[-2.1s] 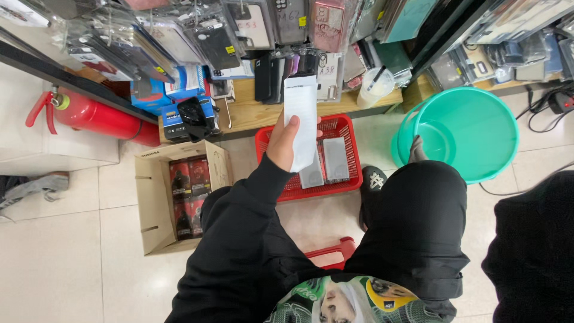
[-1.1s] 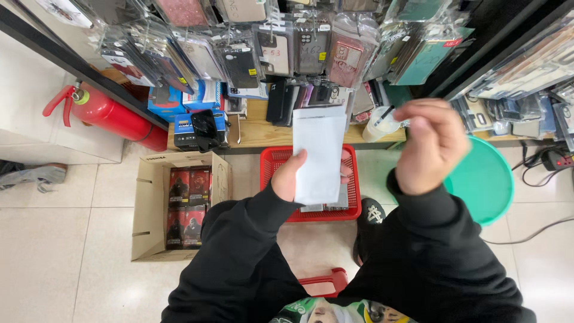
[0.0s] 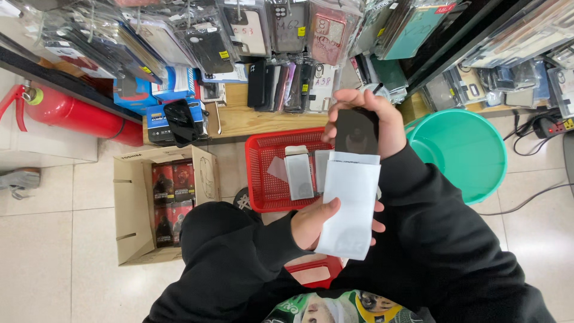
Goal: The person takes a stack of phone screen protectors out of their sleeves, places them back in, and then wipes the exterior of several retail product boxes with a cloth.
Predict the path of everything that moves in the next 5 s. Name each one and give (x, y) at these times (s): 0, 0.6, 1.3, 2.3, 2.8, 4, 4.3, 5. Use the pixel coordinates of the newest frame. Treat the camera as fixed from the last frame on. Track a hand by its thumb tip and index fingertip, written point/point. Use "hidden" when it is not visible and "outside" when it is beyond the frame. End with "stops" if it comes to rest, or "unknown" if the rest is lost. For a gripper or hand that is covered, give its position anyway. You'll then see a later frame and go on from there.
white paper sleeve: (349, 206) (338, 200) (310, 199) (283, 172) (254, 162) (293, 179) (265, 165) (292, 182)
black glass screen protector: (357, 135) (348, 150) (324, 178) (297, 164) (266, 151) (307, 178) (276, 155) (304, 171)
left hand: (337, 195)/(375, 194) (315, 171)/(360, 175) (308, 169)/(345, 169) (275, 156)/(306, 139) (234, 138)/(289, 129) (286, 161)/(329, 168) (247, 143)/(296, 139) (279, 158)/(320, 164)
right hand: (371, 90)/(338, 95) (379, 80)/(346, 99) (336, 118)/(313, 136) (310, 194)/(287, 146) (288, 247)/(259, 206) (335, 173)/(314, 122) (296, 243)/(266, 203) (323, 189)/(292, 150)

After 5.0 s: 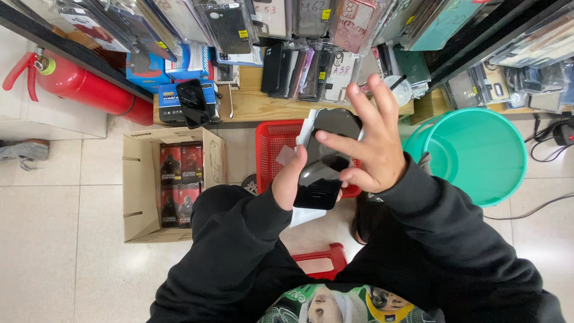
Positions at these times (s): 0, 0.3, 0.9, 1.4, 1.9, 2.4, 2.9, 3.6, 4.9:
white paper sleeve: (309, 170) (315, 170) (295, 162) (314, 175) (314, 171) (301, 166) (298, 160) (261, 141) (261, 146)
black glass screen protector: (326, 160) (334, 167) (305, 142) (334, 166) (330, 164) (317, 150) (315, 149) (268, 120) (259, 126)
left hand: (299, 145)/(340, 155) (314, 151)/(352, 171) (274, 129)/(317, 122) (313, 146)/(351, 151) (315, 153)/(348, 158) (292, 138)/(336, 141) (296, 130)/(331, 135) (241, 115)/(287, 103) (224, 119)/(281, 104)
right hand: (348, 180)/(318, 137) (367, 157)/(348, 103) (311, 215)/(282, 178) (348, 171)/(323, 124) (350, 155)/(339, 105) (351, 145)/(345, 94) (345, 161)/(337, 101) (320, 204)/(299, 151) (318, 211)/(296, 166)

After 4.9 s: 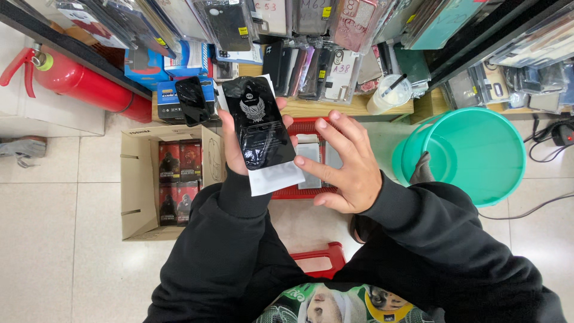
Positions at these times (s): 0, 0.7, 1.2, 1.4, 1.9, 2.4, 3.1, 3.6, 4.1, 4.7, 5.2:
white paper sleeve: (260, 144) (259, 134) (277, 134) (292, 140) (313, 152) (306, 148) (313, 148) (311, 156) (308, 139) (310, 150) (313, 154)
black glass screen protector: (258, 123) (274, 124) (296, 131) (312, 131) (336, 138) (360, 134) (369, 129) (363, 130) (364, 132) (347, 148) (352, 147)
left hand: (223, 116)/(280, 101) (261, 116)/(263, 99) (300, 133)/(271, 98) (320, 154)/(286, 94) (345, 180)/(317, 103) (328, 157)/(310, 106) (317, 143)/(311, 124) (310, 133)/(307, 125) (308, 133)/(308, 131) (318, 142)/(318, 136) (320, 142)/(322, 139)
right hand: (317, 210)/(295, 164) (312, 219)/(289, 179) (325, 201)/(303, 157) (340, 191)/(316, 143) (370, 147)/(352, 99) (392, 108)/(360, 74) (406, 101)/(361, 78) (398, 97)/(358, 75) (399, 102)/(365, 72) (369, 137)/(359, 84) (384, 127)/(366, 80)

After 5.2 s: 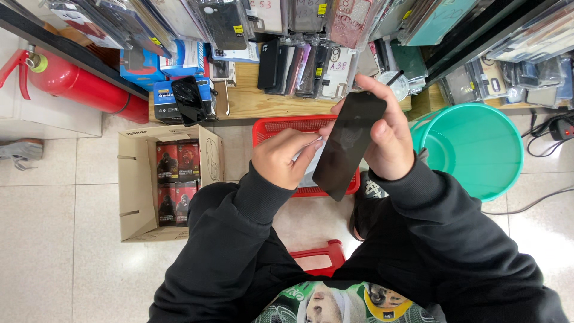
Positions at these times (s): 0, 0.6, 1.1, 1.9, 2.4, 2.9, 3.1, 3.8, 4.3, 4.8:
white paper sleeve: (309, 153) (310, 144) (315, 142) (313, 146) (314, 145) (311, 148) (312, 147) (319, 148) (312, 171) (313, 173)
black glass screen protector: (348, 145) (371, 114) (369, 110) (365, 116) (367, 111) (363, 117) (361, 116) (347, 120) (319, 129) hidden
left hand: (316, 141)/(318, 138) (306, 138)/(312, 137) (310, 138)/(313, 138) (309, 141)/(314, 144) (313, 141)/(314, 143) (306, 140)/(313, 146) (308, 141)/(313, 146) (324, 147)/(320, 145) (311, 137)/(307, 140) (314, 138)/(311, 135)
right hand: (379, 125)/(361, 78) (411, 96)/(398, 67) (403, 86)/(393, 76) (401, 94)/(389, 79) (398, 91)/(396, 78) (396, 97)/(388, 80) (390, 95)/(388, 81) (347, 125)/(363, 85) (315, 154)/(314, 119) (319, 155)/(320, 136)

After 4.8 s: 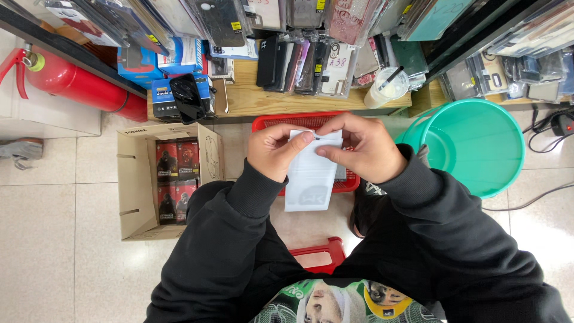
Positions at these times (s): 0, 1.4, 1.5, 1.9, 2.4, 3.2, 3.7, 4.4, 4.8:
white paper sleeve: (312, 170) (312, 153) (309, 151) (286, 154) (309, 156) (315, 164) (316, 164) (295, 146) (308, 131)
left hand: (312, 135)/(309, 132) (319, 135)/(310, 133) (311, 130)/(303, 132) (260, 107)/(270, 114) (305, 127)/(303, 132) (313, 128)/(308, 137) (315, 132)/(310, 149) (271, 103)/(277, 112) (255, 104)/(262, 103)
right hand: (318, 152)/(319, 133) (320, 143)/(330, 105) (315, 153)/(318, 126) (294, 187)/(300, 191) (310, 150)/(313, 166) (332, 122)/(331, 134) (322, 137)/(324, 137) (304, 145)/(305, 148) (316, 126)/(326, 133)

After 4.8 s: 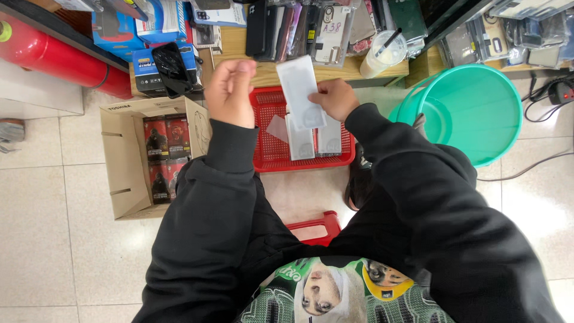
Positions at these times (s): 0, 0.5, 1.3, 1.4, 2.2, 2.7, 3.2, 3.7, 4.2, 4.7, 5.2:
white paper sleeve: (301, 93) (301, 132) (302, 133) (302, 133) (302, 133) (302, 133) (302, 133) hidden hidden hidden hidden
white paper sleeve: (329, 135) (329, 135) (326, 98) (326, 101) (327, 95) hidden hidden outside (314, 48) (291, 55) (289, 51)
left hand: (244, 66)/(252, 66) (262, 71)/(265, 70) (272, 73)/(277, 74) (276, 74)/(279, 75) (280, 75)/(282, 74) (270, 58)/(268, 47) (301, 51)/(332, 54) (310, 66)/(332, 59) (300, 98)/(338, 95) (280, 71)/(330, 77) (276, 78)/(327, 84)
right hand: (311, 96)/(321, 103) (306, 138)/(310, 137) (328, 140)/(342, 136) (326, 144)/(342, 138) (332, 131)/(335, 127) (319, 85)/(319, 79) (312, 115)/(303, 117) (309, 134)/(308, 140) (311, 158)/(307, 150) (305, 147)/(304, 137) (308, 136)/(320, 135)

